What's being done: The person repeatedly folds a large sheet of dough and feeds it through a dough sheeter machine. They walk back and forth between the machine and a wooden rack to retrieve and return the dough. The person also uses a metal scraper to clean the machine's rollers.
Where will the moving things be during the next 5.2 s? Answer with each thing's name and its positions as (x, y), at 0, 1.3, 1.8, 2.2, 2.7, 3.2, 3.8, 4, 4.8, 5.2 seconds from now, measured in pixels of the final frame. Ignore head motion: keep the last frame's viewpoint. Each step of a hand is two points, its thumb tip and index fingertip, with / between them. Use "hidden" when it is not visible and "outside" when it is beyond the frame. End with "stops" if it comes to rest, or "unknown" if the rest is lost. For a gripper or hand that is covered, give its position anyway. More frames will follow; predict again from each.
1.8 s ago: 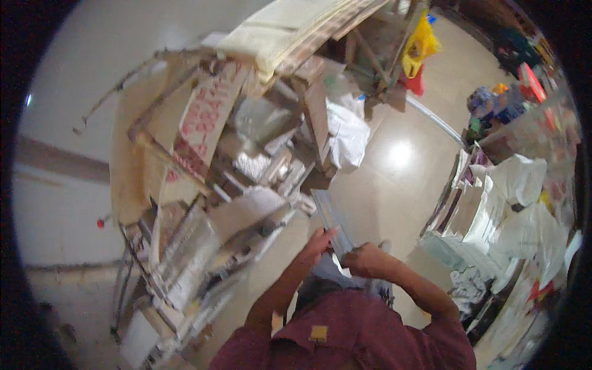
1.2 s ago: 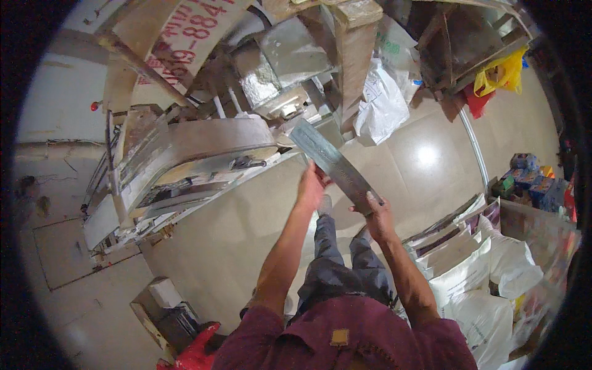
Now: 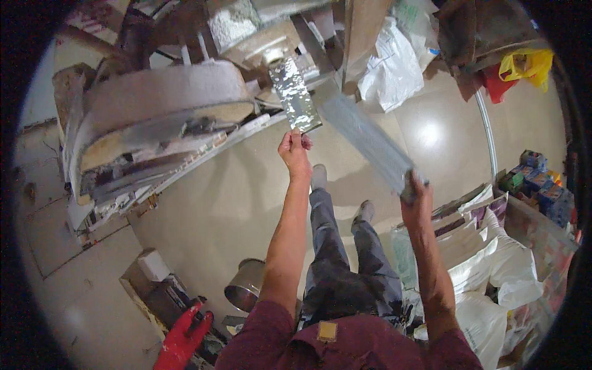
long blue-grey metal plate: (372, 145) (362, 55) (433, 101) hidden hidden hidden hidden hidden hidden hidden
flour-speckled metal scraper: (294, 94) (286, 137) (286, 143) (287, 135) (284, 132) (217, 108) (283, 143) (299, 178) (462, 150) hidden
dark red handwheel: hidden hidden (441, 11) (441, 11) (441, 11) (441, 11) (441, 11) (441, 11) (441, 11) outside
left hand: (296, 130)/(302, 137) (302, 183)/(308, 188) (305, 181)/(313, 186) (309, 174)/(316, 178) (295, 169)/(304, 171) (197, 126)/(200, 128) (270, 158)/(265, 164) (315, 172)/(307, 178) (317, 15)/(317, 21) outside
right hand: (416, 175)/(412, 174) (391, 71)/(385, 70) (437, 102)/(434, 100) (444, 132)/(444, 127) (479, 177)/(478, 175) (427, 218)/(423, 217) (348, 196)/(357, 172) (324, 197)/(336, 166) (449, 156)/(473, 150) (402, 193)/(415, 188)

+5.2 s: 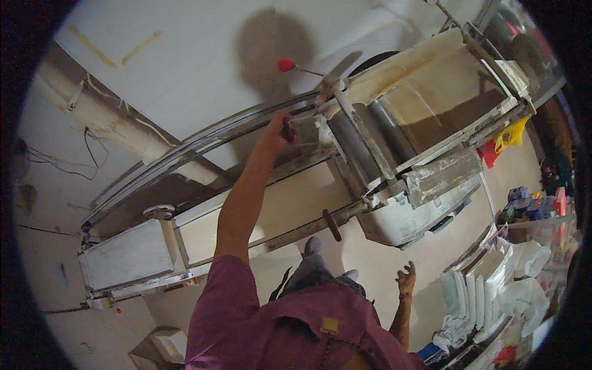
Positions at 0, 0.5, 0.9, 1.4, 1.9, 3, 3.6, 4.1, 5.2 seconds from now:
pale dough sheet: hidden hidden hidden hidden hidden (511, 79) (510, 77) (525, 75) (503, 86)
left hand: (291, 116)/(291, 118) (302, 127)/(292, 113) (309, 169)/(312, 163) (329, 215)/(330, 216) (334, 225)/(317, 200) (416, 202)/(402, 194) (449, 226)/(442, 227) (488, 174)/(483, 174) (501, 87)/(495, 81)
right hand: (401, 272)/(411, 262) (385, 265)/(388, 255) (383, 271)/(384, 266) (389, 278)/(387, 272) (414, 289)/(413, 284) (516, 119)/(516, 119) (513, 69)/(511, 68) (524, 59)/(521, 56) (515, 66)/(509, 63)

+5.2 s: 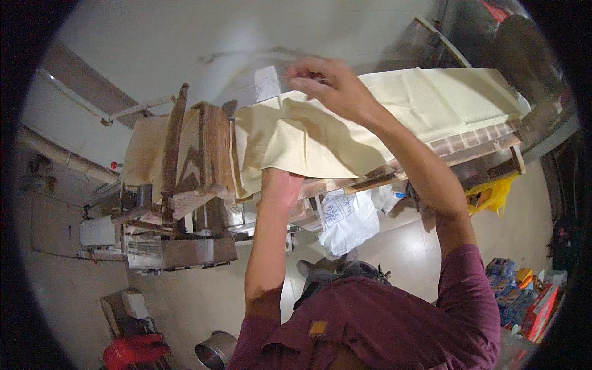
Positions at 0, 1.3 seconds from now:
left hand: (279, 143)/(287, 131) (289, 185)/(289, 169)
right hand: (295, 84)/(288, 82) (301, 162)/(307, 155)

